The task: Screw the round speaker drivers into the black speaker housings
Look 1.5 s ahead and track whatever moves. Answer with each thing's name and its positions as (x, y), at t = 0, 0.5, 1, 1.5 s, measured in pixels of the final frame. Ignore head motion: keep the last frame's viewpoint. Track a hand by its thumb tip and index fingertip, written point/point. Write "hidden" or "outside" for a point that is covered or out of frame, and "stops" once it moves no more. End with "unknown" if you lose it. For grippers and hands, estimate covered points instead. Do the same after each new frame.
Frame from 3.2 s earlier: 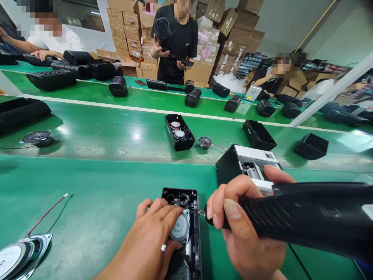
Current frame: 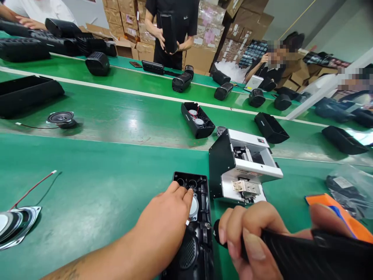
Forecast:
black electric screwdriver: (306, 255) (286, 240) (285, 242) hidden
left hand: (180, 213)/(191, 193) (178, 214)/(191, 196) (177, 212)/(191, 197) (187, 217)/(198, 220)
right hand: (254, 232)/(327, 215) (228, 216)/(266, 197) (225, 225)/(255, 204) unknown

